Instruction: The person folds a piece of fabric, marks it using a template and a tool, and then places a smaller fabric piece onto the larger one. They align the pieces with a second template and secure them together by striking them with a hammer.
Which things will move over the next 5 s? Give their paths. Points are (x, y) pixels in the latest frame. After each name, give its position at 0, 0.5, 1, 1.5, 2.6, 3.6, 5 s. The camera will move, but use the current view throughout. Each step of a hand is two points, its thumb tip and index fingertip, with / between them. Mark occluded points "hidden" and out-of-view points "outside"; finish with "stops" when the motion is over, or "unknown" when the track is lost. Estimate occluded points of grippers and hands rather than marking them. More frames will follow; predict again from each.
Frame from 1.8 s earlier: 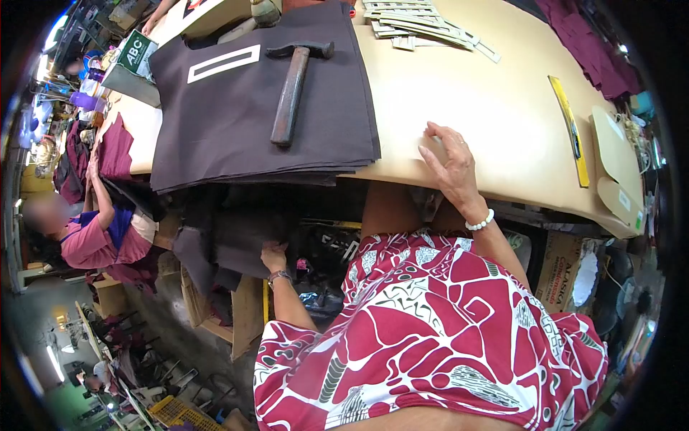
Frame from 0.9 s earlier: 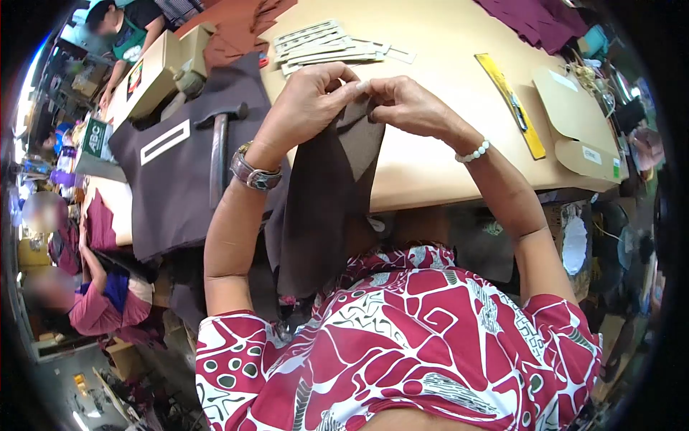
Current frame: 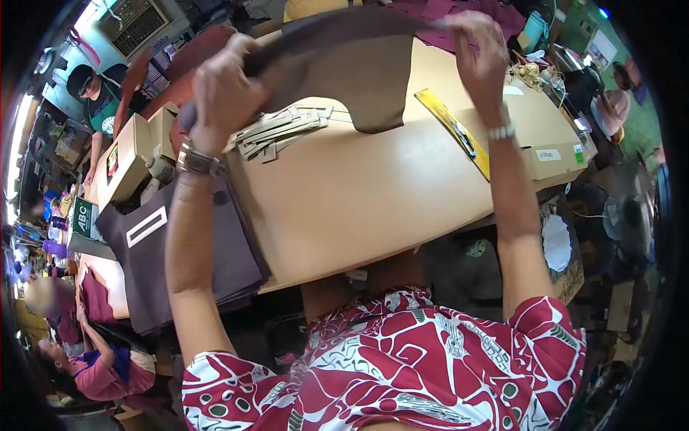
dark brown fabric panel: (339, 59) (351, 160) (347, 190) (365, 161) (303, 202) (365, 183) (359, 180)
left hand: (280, 61)/(258, 50) (277, 202)/(289, 179) (326, 225)/(303, 203) (411, 208)/(392, 174) (288, 207)/(268, 197) (333, 213)/(322, 193) (321, 191)/(317, 173)
right hand: (460, 32)/(452, 20) (453, 185)/(449, 179) (461, 178)/(474, 172) (495, 145)/(494, 137) (286, 178)/(277, 133) (409, 170)/(423, 152) (397, 158)/(405, 136)

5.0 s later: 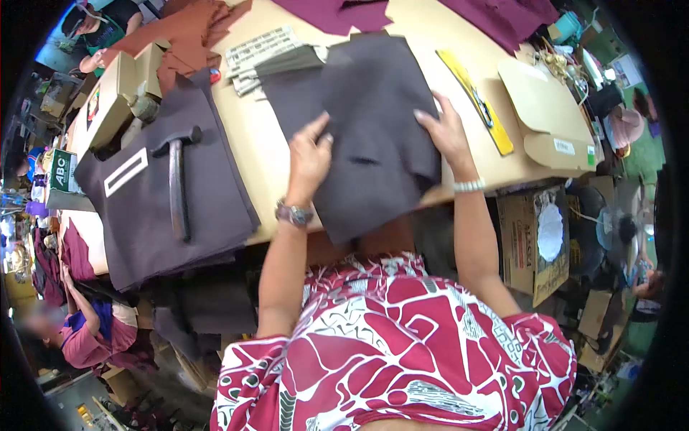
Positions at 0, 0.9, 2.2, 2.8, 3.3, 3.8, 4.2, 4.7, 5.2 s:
dark brown fabric panel: (371, 129) (355, 131) (350, 141) (351, 143) (353, 133) (347, 133) (341, 120) (344, 160) (344, 171)
left hand: (327, 136)/(324, 115) (310, 146)/(311, 136) (310, 183)/(306, 162) (312, 187)/(306, 164) (330, 170)/(321, 138) (426, 169)/(403, 122) (427, 181)/(401, 124) (428, 234)/(406, 177) (423, 227)/(412, 188)
right hand: (417, 113)/(428, 91) (407, 122)/(423, 98) (398, 131)/(420, 101) (397, 130)/(421, 100) (396, 132)/(423, 98) (445, 120)/(455, 101) (430, 158)/(419, 130) (414, 138)/(404, 112) (408, 115)/(405, 88)

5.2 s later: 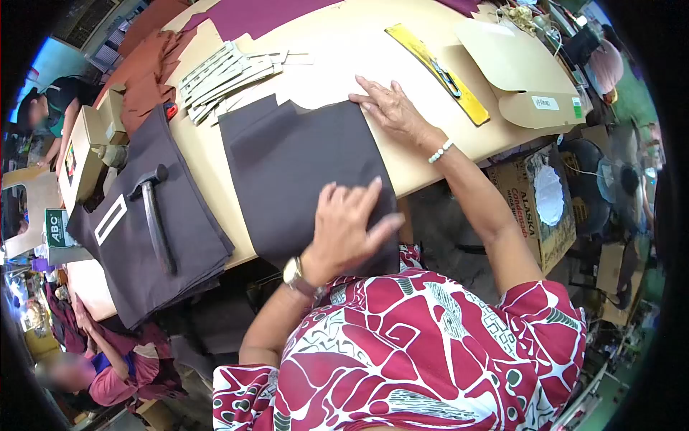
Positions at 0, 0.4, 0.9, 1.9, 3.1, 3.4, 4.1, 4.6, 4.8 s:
dark brown fabric panel: (305, 178) (328, 185) (324, 187) (332, 187) (341, 195) (328, 185) (295, 169) (313, 158) (320, 161)
black thread snips: (446, 78) (435, 66) (408, 85) (383, 112) (386, 121) (407, 86) (417, 79) stops
left hand: (395, 221)/(376, 181) (356, 119)/(342, 102) (343, 100)/(336, 99) (355, 107)/(357, 107) (361, 118)/(366, 115) (334, 96)/(336, 95) (267, 208)/(236, 201) (274, 197)/(269, 182) (290, 201)/(283, 181)
right hand: (365, 105)/(356, 78) (428, 70)/(437, 52) (404, 78)/(399, 75) (385, 108)/(367, 98) (383, 117)/(376, 88) (399, 84)/(408, 64) (343, 157)/(347, 130) (270, 185)/(283, 153) (277, 172)/(286, 151)

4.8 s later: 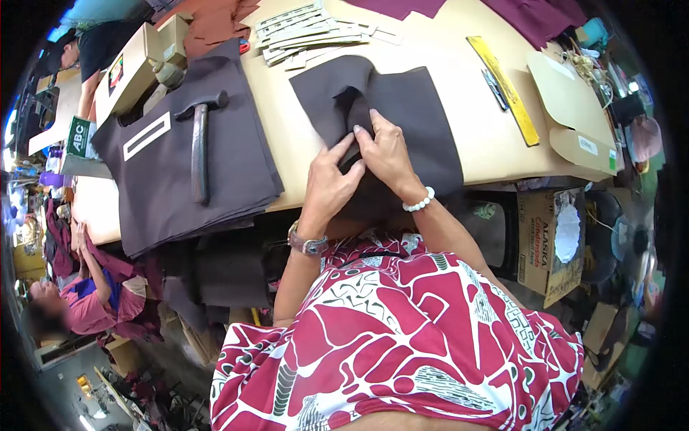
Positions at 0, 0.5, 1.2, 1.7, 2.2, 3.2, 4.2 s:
dark brown fabric panel: (393, 129) (379, 141) (422, 129) (408, 130) (382, 137) (405, 131) (383, 158)
black thread snips: (494, 89) (494, 89) (498, 84) (496, 72) (440, 100) (490, 118) hidden
long yellow template strip: (505, 89) (505, 89) (505, 89) (505, 89) (505, 89) (503, 82) (391, 124)
left hand: (357, 157)/(352, 138) (295, 161)/(279, 129) (393, 139)/(372, 104) (379, 145)/(358, 106) (334, 110)/(322, 88) (360, 145)/(336, 113) (341, 151)/(311, 124)
right hand: (350, 127)/(360, 113) (482, 100)/(486, 82) (493, 88)/(500, 89) (492, 77)/(492, 68) (448, 106)/(446, 95) (509, 105)/(524, 106) (467, 107)/(478, 88)

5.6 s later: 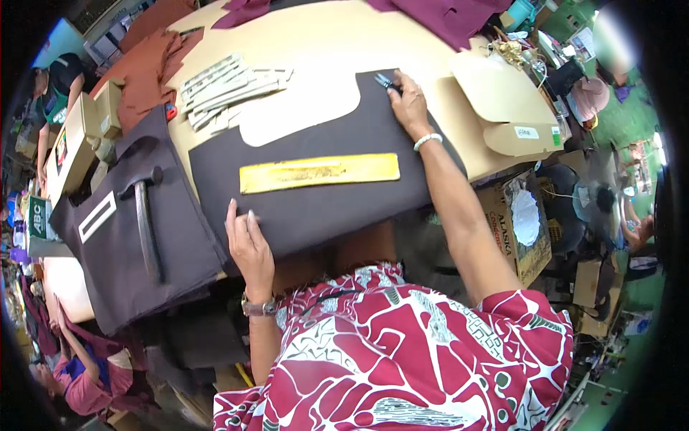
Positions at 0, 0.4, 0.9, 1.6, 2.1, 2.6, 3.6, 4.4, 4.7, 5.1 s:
dark brown fabric panel: (328, 205) (324, 187) stops
long yellow template strip: (320, 171) (320, 171) (320, 171) (315, 173) (312, 153) (307, 147) stops
left hand: (252, 215)/(254, 220) (259, 212)/(253, 214) (247, 177)/(275, 190) (242, 170)/(217, 155) (250, 194)/(227, 179) (261, 197)/(249, 181) (263, 196)/(247, 178) unknown
right hand: (390, 91)/(396, 74) (412, 143)/(422, 129) (400, 162)/(406, 146) (400, 172)/(410, 153) (393, 130)/(394, 114) (381, 142)/(378, 128) stops

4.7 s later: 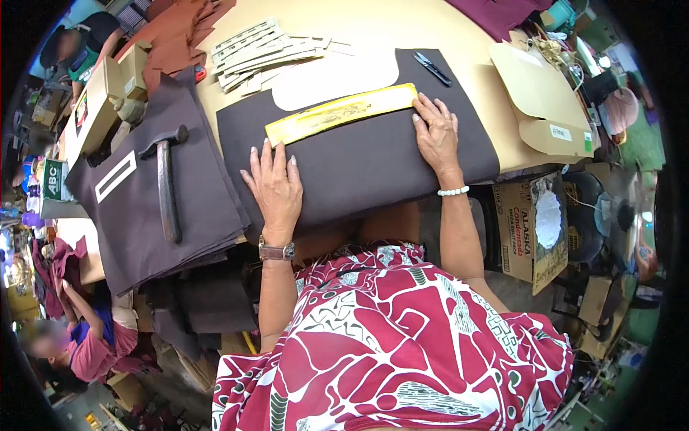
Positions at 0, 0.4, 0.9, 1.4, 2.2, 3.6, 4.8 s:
long yellow template strip: (341, 112) (344, 111) (331, 113) (321, 117) (347, 112) (354, 111) (345, 114)
cream slotted rectangular strip: hidden hidden hidden (263, 56) (324, 42) (358, 136) (346, 139)
left hand: (291, 162)/(278, 143) (292, 162)/(279, 143) (296, 157)/(293, 132) (305, 146)/(299, 138) (293, 134)/(296, 133) (309, 147)/(297, 129) (313, 167)/(321, 149)
right hand: (416, 118)/(414, 101) (414, 117)/(415, 103) (396, 84)/(403, 86) (281, 53)/(279, 49) (371, 42)/(367, 25) (407, 121)/(416, 103) (372, 125)/(373, 120)

